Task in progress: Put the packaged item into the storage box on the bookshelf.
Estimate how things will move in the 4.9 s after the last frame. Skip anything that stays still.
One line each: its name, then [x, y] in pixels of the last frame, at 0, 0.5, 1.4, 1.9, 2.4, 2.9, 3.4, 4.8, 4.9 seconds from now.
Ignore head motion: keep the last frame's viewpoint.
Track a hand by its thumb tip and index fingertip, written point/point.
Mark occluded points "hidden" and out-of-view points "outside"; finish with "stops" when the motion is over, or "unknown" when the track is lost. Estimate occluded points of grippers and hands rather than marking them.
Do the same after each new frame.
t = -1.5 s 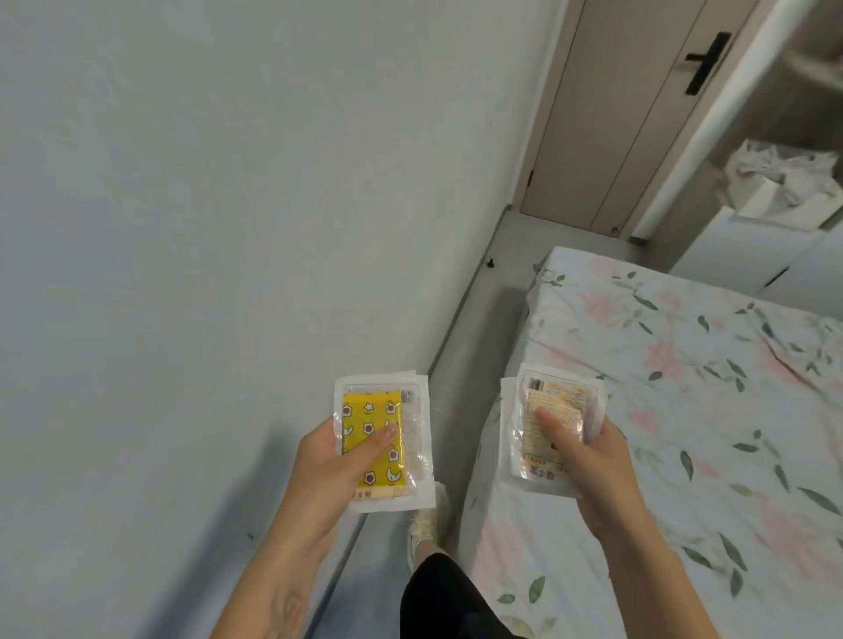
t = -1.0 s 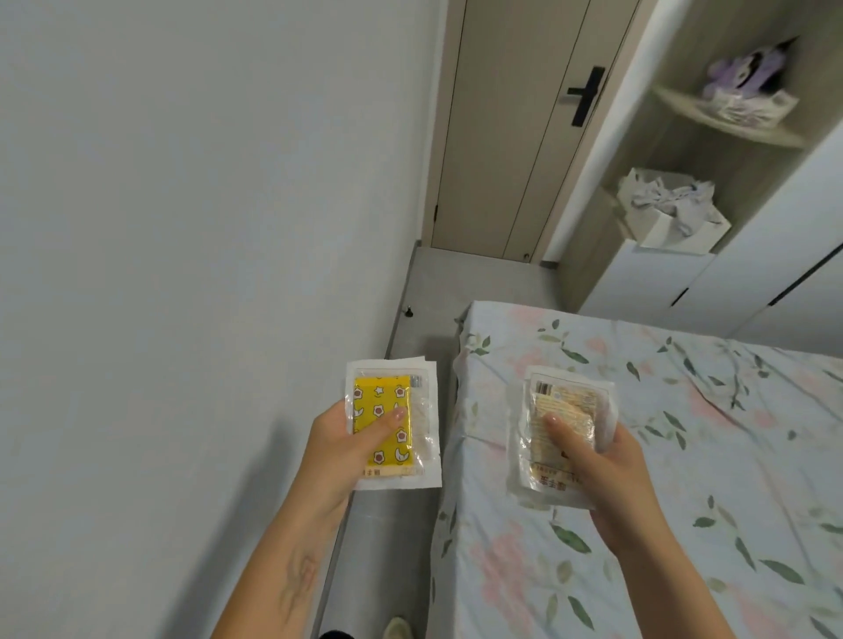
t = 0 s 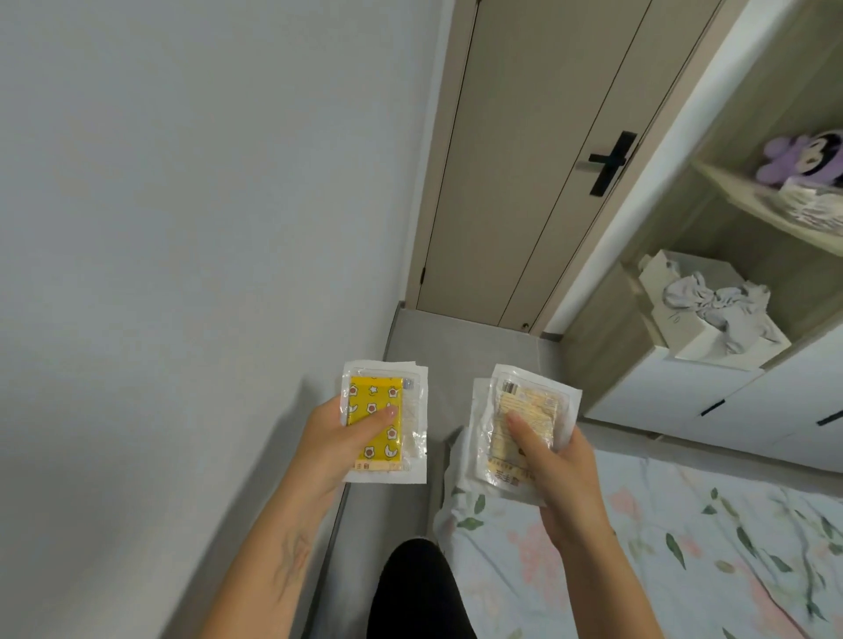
stack of yellow and white packets: [383, 422] [472, 268] [523, 164] [612, 174] [718, 177] [789, 173] [817, 170] hidden hidden
white packets with beige printed backs: [523, 433] [569, 281] [592, 173] [656, 177] [760, 171] [829, 161] [828, 152] [841, 174] outside
left hand: [394, 406]/[392, 396] [478, 261]/[478, 258] [529, 162]/[530, 161] [617, 172]/[620, 173] [728, 174]/[729, 176] [802, 169]/[808, 170] [840, 159]/outside [829, 178]/[813, 195] [830, 179]/[823, 191]
right hand: [509, 419]/[511, 404] [558, 280]/[561, 276] [589, 179]/[592, 179] [656, 188]/[660, 190] [759, 185]/[767, 185] [833, 176]/outside [834, 162]/outside outside outside

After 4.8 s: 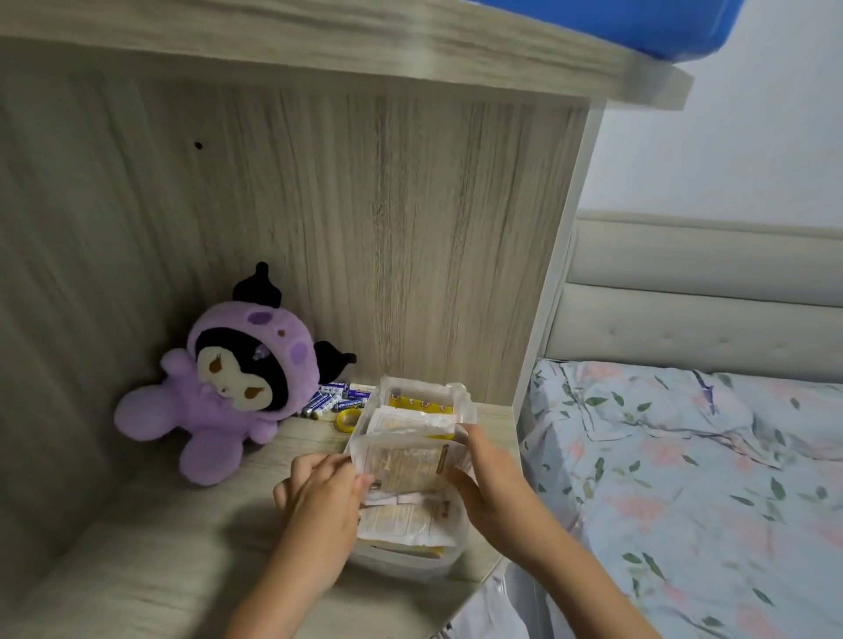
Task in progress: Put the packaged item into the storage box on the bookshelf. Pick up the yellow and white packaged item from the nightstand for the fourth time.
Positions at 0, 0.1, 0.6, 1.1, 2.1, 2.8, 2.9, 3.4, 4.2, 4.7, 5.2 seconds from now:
white packets with beige printed backs: [407, 465] [409, 452] [413, 420] [414, 419] [407, 424] hidden hidden hidden hidden hidden hidden
left hand: [374, 461]/[368, 475] [366, 447]/[368, 456] [374, 413]/[358, 425] [373, 416]/[371, 391] [531, 437]/[538, 431] unknown
right hand: [441, 467]/[435, 430] [443, 452]/[441, 418] [449, 414]/[441, 385] [446, 425]/[438, 426] [641, 551]/[652, 543] unknown

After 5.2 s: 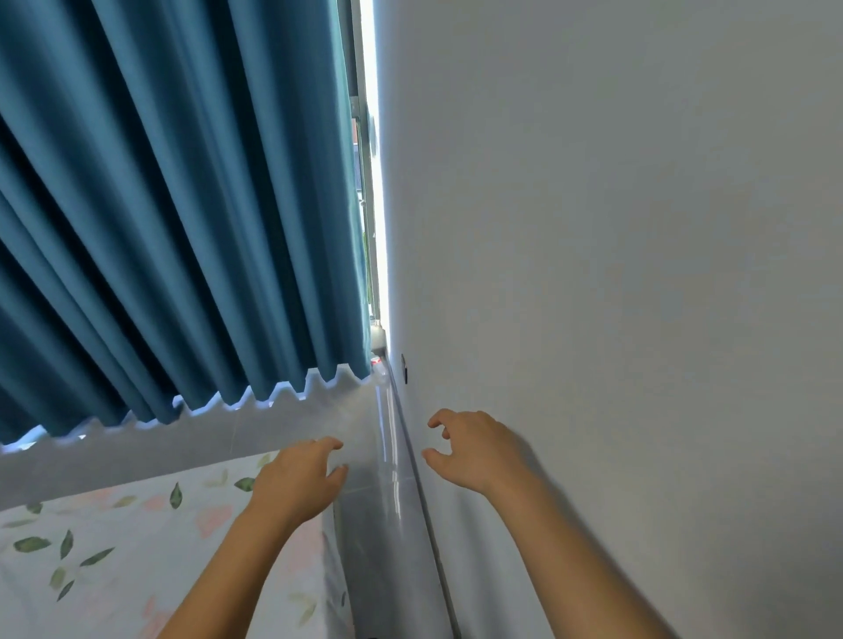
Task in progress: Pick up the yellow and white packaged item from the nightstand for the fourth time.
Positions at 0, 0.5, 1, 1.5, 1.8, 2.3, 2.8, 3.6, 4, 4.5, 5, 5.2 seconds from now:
left hand: [347, 456]/[342, 433] [309, 330]/[309, 329] [286, 257]/[285, 258] [234, 217]/[232, 218] [169, 228]/[166, 233] [33, 263]/[23, 269] outside outside outside outside outside outside
right hand: [426, 446]/[428, 416] [360, 305]/[367, 296] [327, 234]/[332, 231] [269, 201]/[270, 199] [204, 202]/[201, 200] [66, 224]/[57, 223] outside outside outside outside outside outside

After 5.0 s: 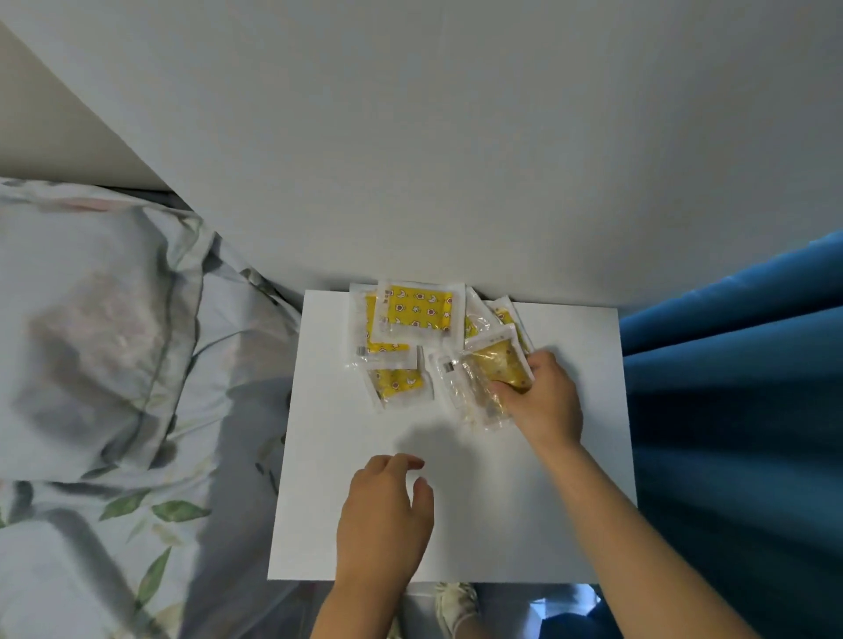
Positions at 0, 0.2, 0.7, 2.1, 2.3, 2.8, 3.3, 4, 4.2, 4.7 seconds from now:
glossy dark yellow and white packets: [498, 366] [513, 382] [415, 444] [327, 465] [326, 467] [311, 481] [304, 505] [270, 521] [214, 584] hidden
yellow patterned packets with white edges: [420, 310] [420, 310] [420, 310] [421, 315] [423, 341] [411, 345] [415, 342] [486, 365] [534, 497] hidden
left hand: [420, 464]/[422, 439] [450, 437]/[432, 416] [421, 436]/[423, 436] [320, 441]/[343, 443] [320, 445]/[341, 445] [303, 458]/[326, 455] [298, 487]/[322, 481] [269, 510]/[296, 488] [202, 580]/[257, 514] unknown
right hand: [491, 382]/[521, 372] [509, 388]/[521, 382] [479, 390]/[511, 374] [419, 330]/[416, 303] [419, 346]/[426, 298] [418, 345]/[345, 286] [424, 339]/[384, 317] [460, 362]/[468, 346] [516, 489]/[511, 442] unknown

